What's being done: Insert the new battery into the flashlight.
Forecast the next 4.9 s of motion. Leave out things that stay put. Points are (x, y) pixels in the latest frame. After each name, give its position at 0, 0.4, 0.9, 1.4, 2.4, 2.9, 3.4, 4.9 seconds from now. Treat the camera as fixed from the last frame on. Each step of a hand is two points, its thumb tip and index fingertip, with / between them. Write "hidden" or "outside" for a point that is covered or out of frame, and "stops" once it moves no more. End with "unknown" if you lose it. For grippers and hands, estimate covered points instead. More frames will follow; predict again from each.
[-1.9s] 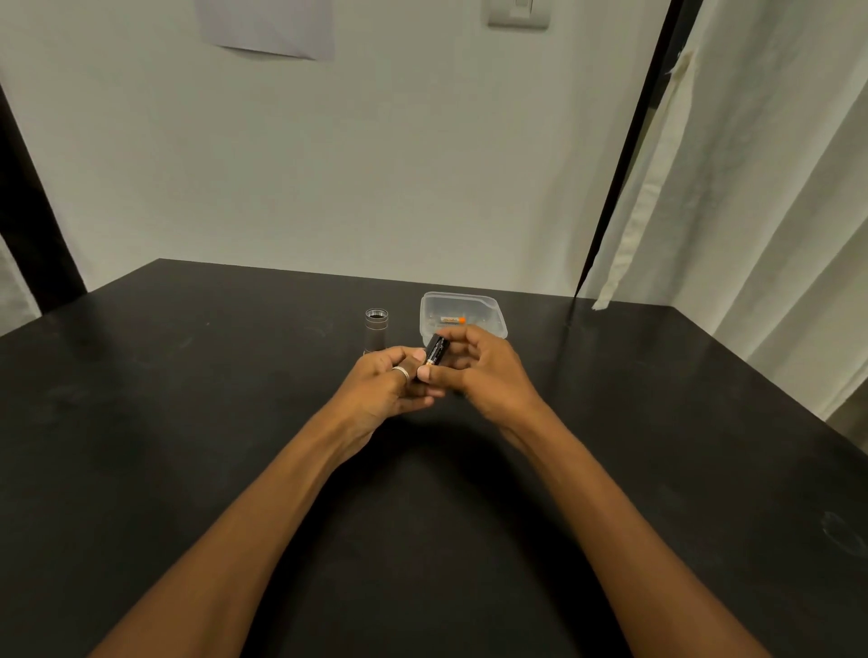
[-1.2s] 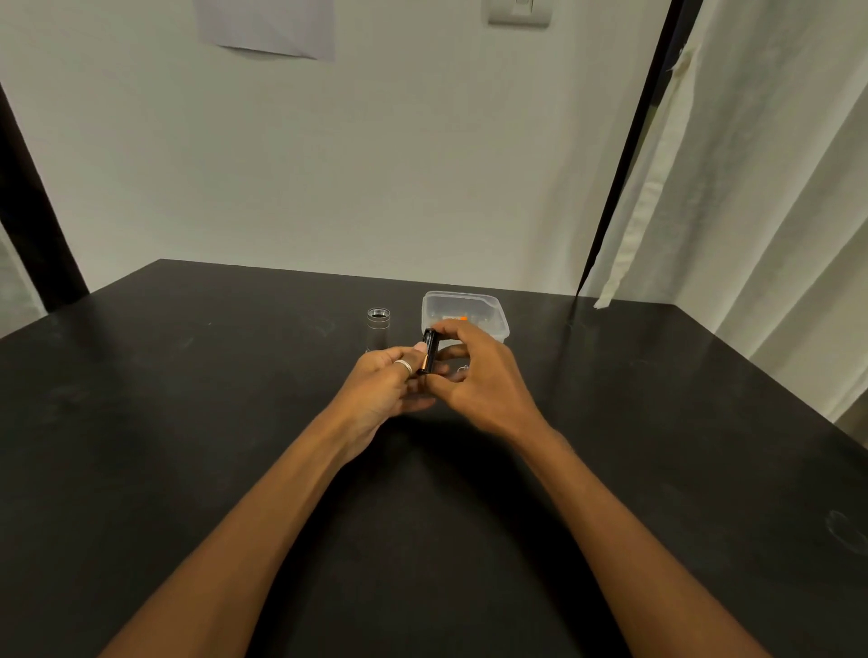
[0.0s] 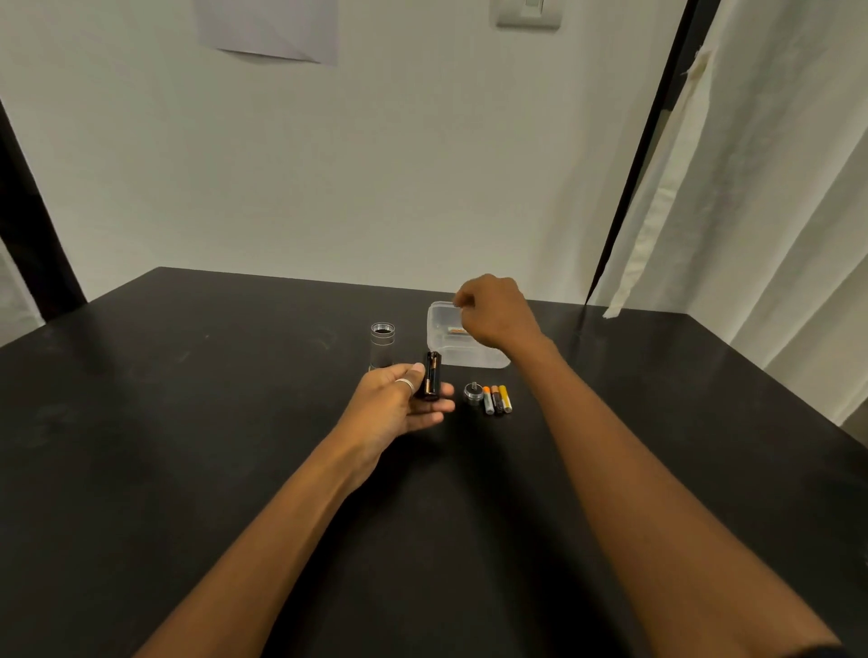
black battery holder: (431, 376) (433, 375) (433, 374) (431, 378) (433, 374) (431, 374) (440, 372) (468, 343)
silver and orange battery: (458, 330) (456, 327) (457, 298) (471, 346) hidden hidden (447, 376) (480, 345)
left hand: (417, 368)/(434, 371) (420, 366)/(436, 367) (419, 367)/(432, 365) (420, 370)/(437, 378) (424, 369)/(441, 375) (425, 373)/(441, 379) (431, 368)/(449, 374) (415, 347)/(353, 327)
right hand: (478, 311)/(458, 308) (464, 321)/(459, 314) (472, 307)/(464, 298) (480, 352)/(462, 324) (440, 374)/(445, 372) (427, 385)/(433, 378) (429, 397)/(451, 335) (480, 350)/(464, 336)

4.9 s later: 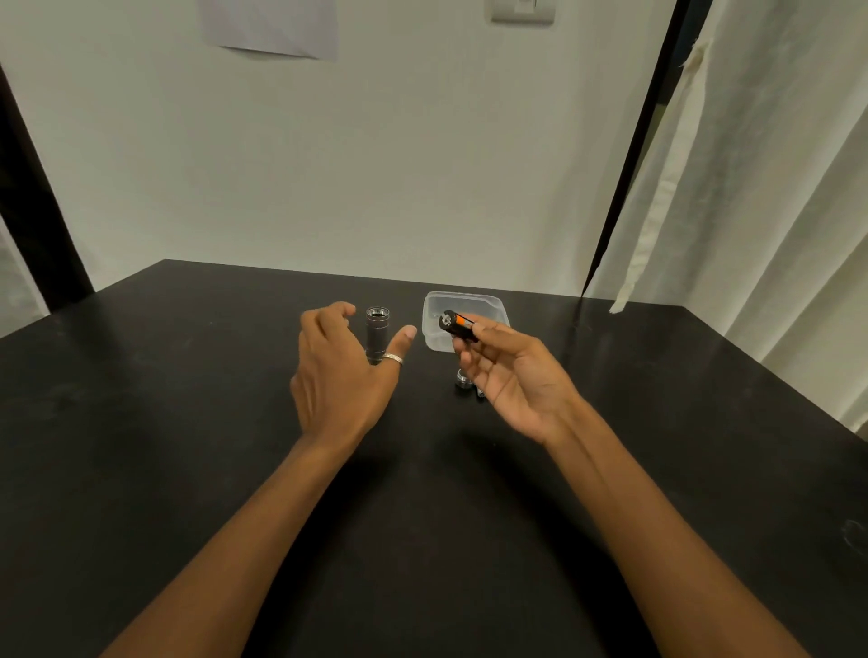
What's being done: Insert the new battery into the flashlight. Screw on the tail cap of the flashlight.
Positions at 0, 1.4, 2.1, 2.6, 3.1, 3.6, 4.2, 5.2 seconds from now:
gray metal flashlight: (377, 335) (427, 351) (416, 343) (420, 347) (423, 356) stops
flashlight tail cap: (464, 380) (464, 380) (462, 379) (466, 342) (458, 348) (454, 352) stops
left hand: (408, 328)/(349, 310) (427, 364)/(429, 332) (418, 356)/(416, 326) (424, 360)/(422, 329) (419, 370)/(426, 341) (418, 370)/(426, 342) stops
right hand: (471, 331)/(457, 320) (451, 339)/(459, 330) (458, 381)/(467, 373) (464, 344)/(465, 329) (458, 352)/(462, 333) (453, 362)/(450, 337) (452, 349)/(453, 347) (458, 335)/(461, 374)

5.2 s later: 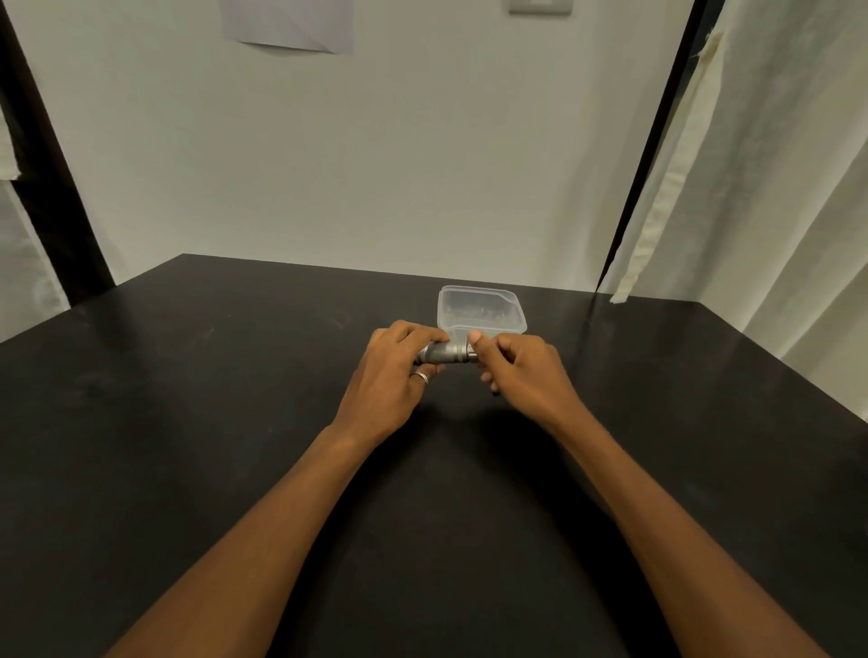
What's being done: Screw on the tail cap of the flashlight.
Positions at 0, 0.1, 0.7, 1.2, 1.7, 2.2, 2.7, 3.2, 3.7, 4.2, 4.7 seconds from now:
right hand: (475, 329)/(478, 368) (482, 325)/(484, 370) (474, 336)/(475, 362) (475, 333)/(476, 362) (480, 327)/(477, 363) (476, 330)/(476, 361) (471, 332)/(471, 359) (477, 330)/(475, 367) (478, 330)/(473, 376) (466, 345)/(472, 360) (457, 350)/(452, 355)

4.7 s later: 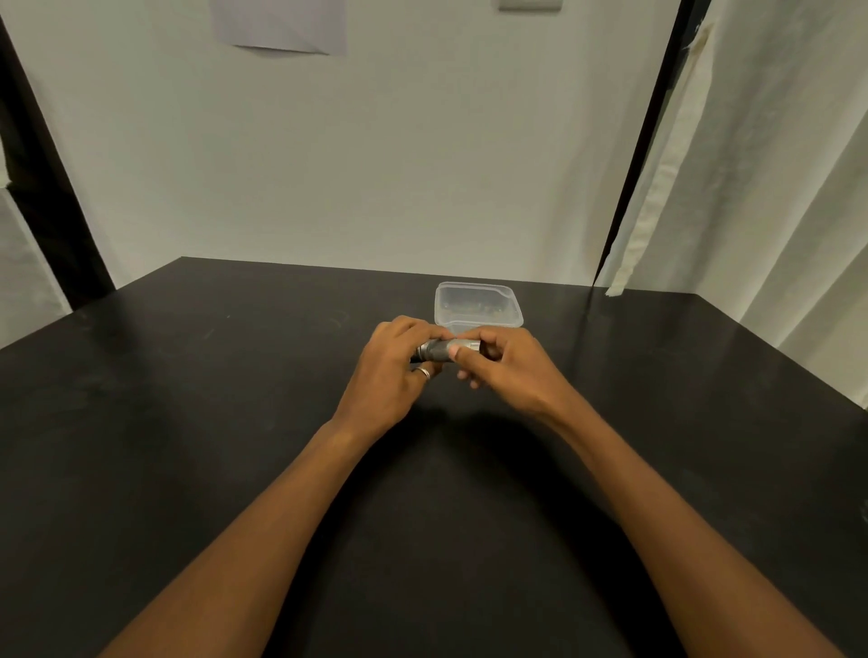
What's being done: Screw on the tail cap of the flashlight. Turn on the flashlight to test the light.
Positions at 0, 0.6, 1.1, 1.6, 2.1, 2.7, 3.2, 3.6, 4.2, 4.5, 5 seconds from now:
gray metal flashlight: (438, 350) (414, 336) (409, 342) stops
flashlight tail cap: (473, 349) (426, 362) (413, 376) (413, 380) (416, 380) (415, 378) (415, 380) (415, 381) (412, 382) (415, 378) (416, 376)
left hand: (442, 365)/(448, 332) (415, 311)/(429, 334) (409, 307)/(419, 317) (415, 314)/(426, 332) (417, 312)/(433, 334) (412, 313)/(421, 355) (417, 316)/(423, 357) (414, 314)/(427, 346) (415, 320)/(425, 350) (414, 313)/(425, 348) (414, 309)/(426, 346)
right hand: (453, 343)/(448, 348) (406, 371)/(413, 318) (416, 378)/(402, 335) (417, 380)/(407, 339) (416, 381)/(411, 332) (415, 379)/(409, 340) (414, 379)/(408, 346) (413, 382)/(413, 329) (412, 379)/(410, 341) (415, 378)/(411, 337) (416, 374)/(413, 330)

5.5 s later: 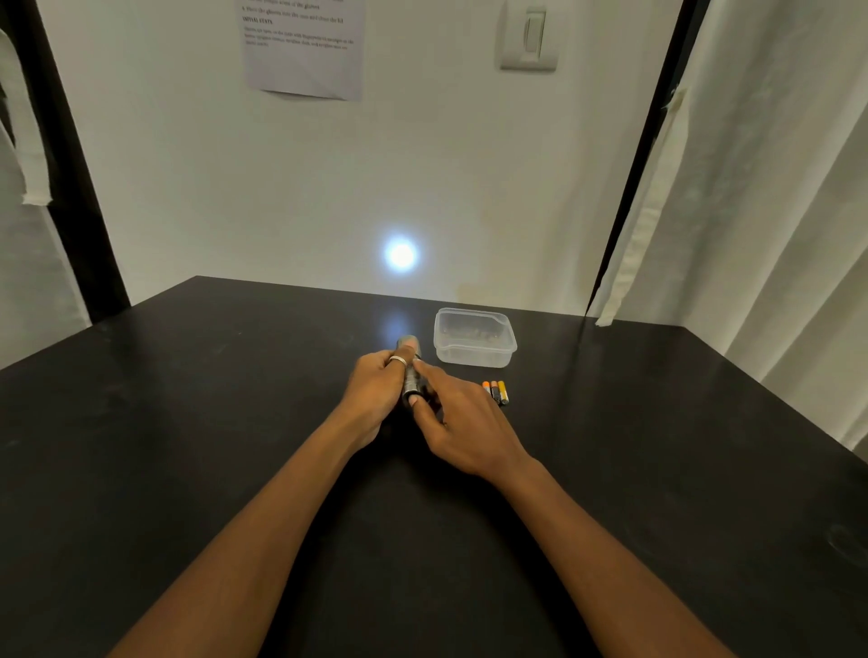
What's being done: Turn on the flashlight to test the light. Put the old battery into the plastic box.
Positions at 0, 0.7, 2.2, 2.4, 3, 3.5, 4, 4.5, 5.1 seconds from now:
gray metal flashlight: (411, 369) (411, 370) (427, 335) (409, 341) (388, 334) (357, 299) (350, 304) stops
flashlight tail cap: (414, 396) (411, 399) (442, 308) (410, 315) (388, 311) (356, 283) (350, 278) stops
left hand: (413, 335)/(422, 374) (415, 341)/(424, 374) (426, 363)/(418, 356) (408, 372)/(395, 380) (381, 359)/(380, 359) (348, 321)/(346, 324) (360, 335)/(329, 315) (438, 362)/(412, 329) (453, 358)/(446, 329)
right hand: (415, 395)/(413, 353) (413, 398)/(413, 367) (413, 315)/(421, 343) (384, 340)/(411, 354) (384, 355)/(394, 343) (355, 317)/(362, 309) (351, 319)/(373, 309) (473, 344)/(463, 344) (480, 401)/(472, 374)

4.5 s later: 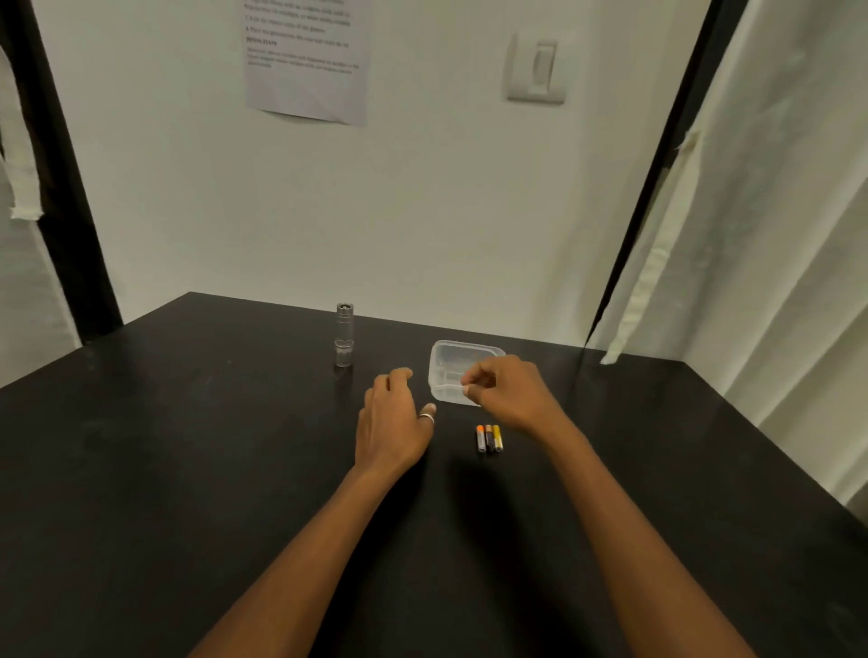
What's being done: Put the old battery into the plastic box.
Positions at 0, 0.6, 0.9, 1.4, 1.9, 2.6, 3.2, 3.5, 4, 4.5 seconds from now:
silver and orange battery: (480, 438) (481, 436) (484, 379) (469, 378) (456, 377) stops
black and copper battery: (490, 438) (490, 438) (490, 438) (490, 438) (490, 438) (486, 435) (463, 396) (453, 380) stops
yellow and silver battery: (498, 437) (498, 437) (498, 437) (498, 437) (498, 437) (498, 437) (498, 437) (498, 437) (495, 446) (457, 365)
left hand: (432, 404)/(407, 367) (448, 397)/(441, 366) (447, 393)/(443, 378) (432, 407)/(435, 382) (435, 400)/(434, 382) (438, 399)/(434, 381) (435, 405)/(433, 379) (434, 405)/(433, 380) (435, 400)/(433, 384) (429, 406)/(430, 380)
right hand: (469, 389)/(458, 387) (473, 446)/(466, 415) (463, 389)/(475, 376) (446, 380)/(460, 367) (478, 369)/(479, 377) (475, 436)/(475, 420) (443, 382)/(460, 364) (472, 365)/(475, 363) (490, 430)/(497, 419) (468, 362)/(458, 360)

